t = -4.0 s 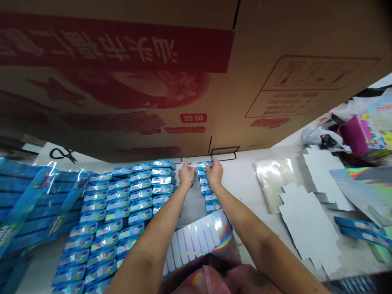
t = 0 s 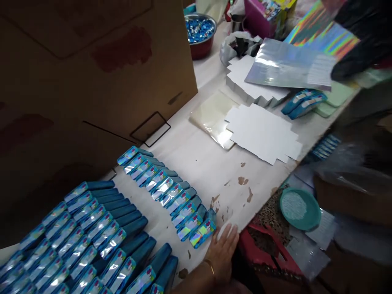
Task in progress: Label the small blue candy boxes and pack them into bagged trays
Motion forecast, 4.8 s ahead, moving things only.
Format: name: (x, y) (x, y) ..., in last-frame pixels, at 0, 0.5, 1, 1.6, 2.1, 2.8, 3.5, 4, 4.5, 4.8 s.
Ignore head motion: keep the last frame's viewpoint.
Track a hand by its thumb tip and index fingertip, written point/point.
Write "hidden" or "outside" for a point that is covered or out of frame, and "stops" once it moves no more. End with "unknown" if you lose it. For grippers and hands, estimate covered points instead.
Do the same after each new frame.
thin stack of white cardboard blanks: (263, 133) (263, 133) (263, 133) (262, 140) (264, 203) (259, 217) (297, 289) outside stops
white and blue cardboard tray: (263, 132) (263, 132) (263, 132) (263, 136) (256, 181) (244, 180) (246, 193) (245, 194) (243, 194) (241, 192)
left hand: (233, 262)/(238, 234) (237, 264)/(239, 235) (237, 264)/(238, 232) (236, 257)/(239, 233) (242, 255)/(240, 237) (210, 231)/(214, 219) (233, 223)/(234, 216) (241, 219)/(241, 219) (242, 217)/(239, 217) (245, 215)/(241, 214)

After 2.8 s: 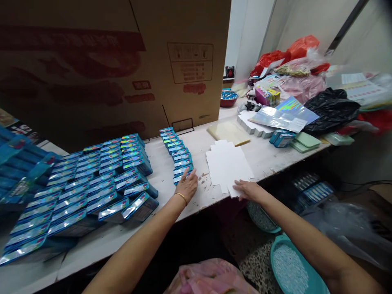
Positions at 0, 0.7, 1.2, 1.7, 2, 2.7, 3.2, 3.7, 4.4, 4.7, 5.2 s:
white and blue cardboard tray: (228, 166) (227, 168) (226, 170) (225, 170) (224, 167) (225, 164) (224, 161) (222, 162) (219, 166) (220, 167) (223, 171)
left hand: (193, 182)/(198, 182) (211, 191)/(214, 190) (218, 189)/(218, 194) (219, 189)/(217, 193) (222, 188)/(220, 190) (225, 187)/(222, 190) (219, 184)/(221, 183) (223, 187)/(222, 190) (223, 194)/(222, 194) (222, 184)/(220, 186) (214, 175)/(206, 162)
right hand: (239, 198)/(232, 188) (230, 203)/(224, 197) (237, 207)/(231, 193) (235, 187)/(237, 190) (228, 189)/(226, 191) (234, 193)/(229, 184) (231, 184)/(229, 177) (233, 184)/(228, 178) (231, 189)/(226, 177) (227, 191)/(224, 180) (223, 203)/(222, 205)

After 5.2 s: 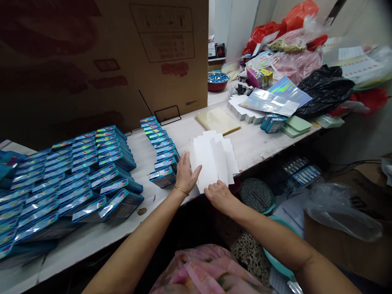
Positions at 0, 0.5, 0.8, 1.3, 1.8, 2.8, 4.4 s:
white and blue cardboard tray: (208, 162) (207, 185) (199, 215) (192, 229) (190, 233) (189, 233) (182, 205)
left hand: (198, 166)/(190, 154) (188, 178)/(188, 163) (179, 197)/(186, 182) (181, 195)/(183, 196) (180, 198)/(178, 192) (178, 192)/(181, 195) (172, 226)/(173, 208)
right hand: (209, 194)/(208, 196) (214, 165)/(215, 158) (208, 186)/(201, 186) (197, 188)/(192, 182) (192, 193)/(192, 187) (190, 192)/(184, 191) (202, 183)/(200, 183)

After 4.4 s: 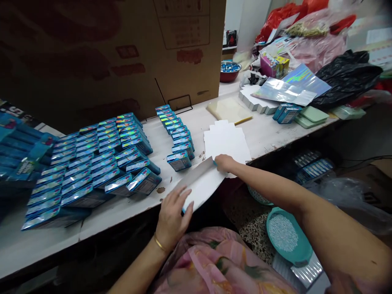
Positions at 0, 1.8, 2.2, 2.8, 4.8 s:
white and blue cardboard tray: (198, 185) (193, 173) (199, 180) (193, 178) (205, 164)
bunch of small blue candy boxes: (181, 154) (181, 154) (181, 154) (181, 154) (193, 141)
left hand: (191, 199)/(192, 185) (188, 189)/(187, 191) (177, 202)/(197, 190) (189, 194)/(187, 194) (199, 155)/(180, 132)
right hand: (215, 168)/(213, 168) (205, 183)/(204, 183) (217, 176)/(220, 178) (207, 173)/(199, 170) (207, 136)/(204, 129)

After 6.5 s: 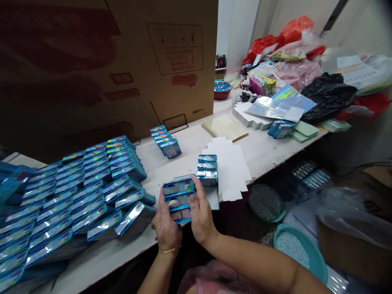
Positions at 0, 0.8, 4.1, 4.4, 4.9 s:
white and blue cardboard tray: (209, 194) (209, 194) hidden (177, 195) (179, 197)
bunch of small blue candy boxes: (207, 169) (207, 169) hidden (168, 176) (168, 175)
bunch of small blue candy boxes: (180, 200) (206, 214) hidden (179, 202) (184, 205)
clear plastic bag: hidden hidden (222, 127) (235, 118) (185, 191)
left hand: (170, 202)/(161, 188) (194, 211)/(188, 196) unknown
right hand: (193, 196)/(194, 177) (221, 216)/(220, 196) (238, 139)/(236, 142) (247, 117)/(245, 119) (188, 196)/(192, 193)

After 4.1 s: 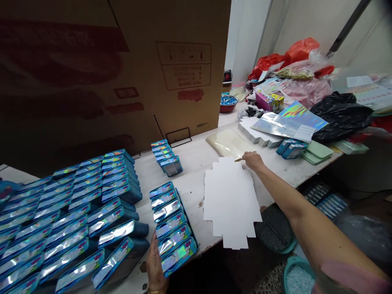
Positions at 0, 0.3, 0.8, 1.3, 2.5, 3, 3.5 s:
white and blue cardboard tray: hidden (175, 227) (177, 229) (177, 229) (177, 229) (177, 229) (185, 267)
bunch of small blue candy boxes: hidden (167, 200) (167, 202) (167, 202) (167, 202) (167, 202) (180, 224)
bunch of small blue candy boxes: hidden (177, 237) (183, 241) (183, 241) (183, 241) (183, 241) (185, 288)
clear plastic bag: (229, 145) (245, 139) (186, 233) (200, 278) (152, 148) (159, 176) (176, 189)
right hand: (246, 158)/(244, 161) (260, 140)/(256, 141) (189, 240)/(194, 235) (189, 257)/(203, 254) (193, 164)/(191, 147) (174, 183)/(176, 186) (191, 195)/(192, 200)

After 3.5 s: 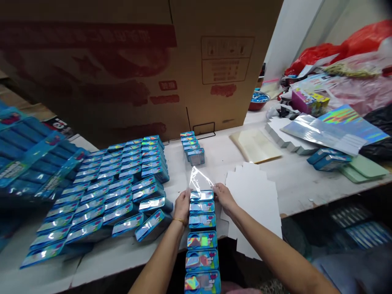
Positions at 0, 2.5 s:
white and blue cardboard tray: (203, 245) (202, 255)
bunch of small blue candy boxes: (202, 261) (201, 272)
left hand: (192, 188)/(194, 192) (193, 196)/(193, 187)

